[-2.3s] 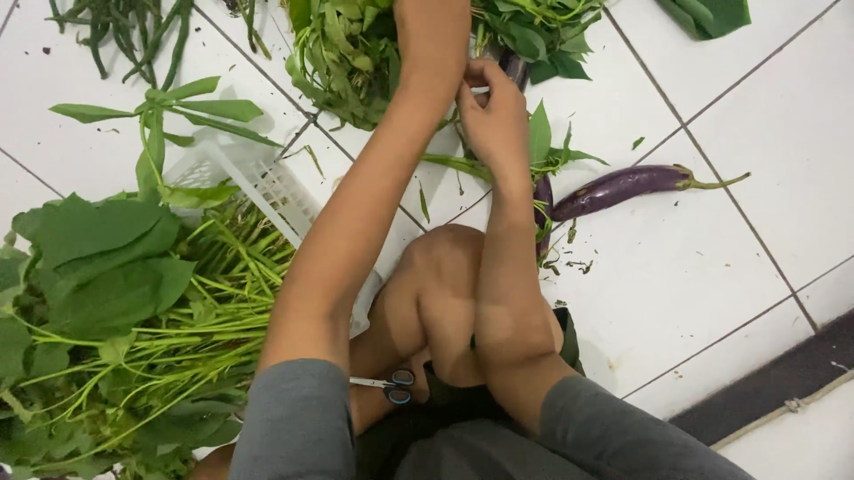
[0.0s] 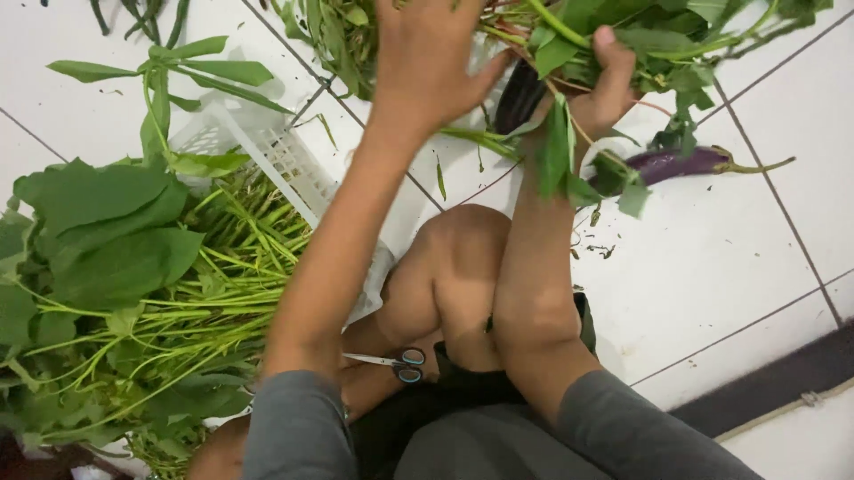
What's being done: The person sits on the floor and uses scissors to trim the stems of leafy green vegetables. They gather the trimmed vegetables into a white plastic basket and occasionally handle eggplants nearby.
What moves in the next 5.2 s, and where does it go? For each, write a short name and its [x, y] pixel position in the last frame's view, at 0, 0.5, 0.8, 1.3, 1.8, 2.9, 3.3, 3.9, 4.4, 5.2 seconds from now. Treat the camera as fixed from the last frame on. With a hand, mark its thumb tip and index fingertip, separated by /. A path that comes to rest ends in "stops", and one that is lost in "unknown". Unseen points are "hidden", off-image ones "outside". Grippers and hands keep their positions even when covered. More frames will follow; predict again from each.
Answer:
bunch of leafy greens with reddish stems: [614, 47] [507, 68] [396, 124] [191, 326] [261, 330] [299, 314] [237, 402] [255, 337] [260, 345] [269, 331]
black-handled scissors: [396, 363] [396, 363] [396, 363] [396, 363] [396, 363] [374, 387] [349, 420] [329, 441] [332, 437] [334, 433]
green plastic tie: hidden hidden hidden hidden hidden [319, 370] [263, 450] [291, 378] [299, 387] [305, 369]
left hand: [507, 53]/outside [454, 136]/[429, 117] [368, 225]/[375, 221] [230, 381]/[242, 363] [283, 370]/[290, 357] [296, 374]/[326, 347] [228, 467]/[289, 439] [285, 386]/[299, 369] [297, 400]/[298, 369] [315, 381]/[301, 357]
right hand: [614, 42]/[605, 24] [563, 44]/[551, 12] [436, 142]/[429, 135] [229, 413]/[216, 374] [308, 364]/[317, 360] [389, 389]/[380, 378] [354, 430]/[339, 414] [331, 460]/[336, 445] [331, 458]/[338, 442] [329, 453]/[336, 438]

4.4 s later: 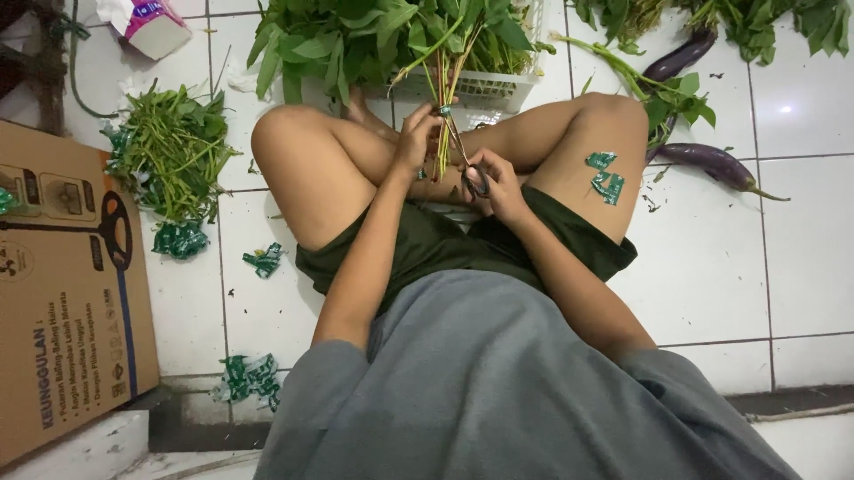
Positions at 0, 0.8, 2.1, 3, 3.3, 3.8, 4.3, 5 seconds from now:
black-handled scissors: [466, 160] [470, 157] [471, 154] [465, 156] [462, 155] [480, 136] [464, 150] [462, 148]
left hand: [446, 114]/[447, 99] [451, 122]/[451, 96] [455, 118]/[452, 94] [462, 130]/[446, 98] [465, 129]/[445, 98] [454, 116]/[438, 97] [443, 112]/[442, 115] [450, 114]/[448, 117]
right hand: [464, 170]/[461, 170] [464, 165]/[464, 165] [467, 165]/[468, 162] [461, 167]/[464, 156] [459, 168]/[465, 153] [478, 150]/[487, 147] [468, 149]/[474, 143] [452, 155]/[456, 145]

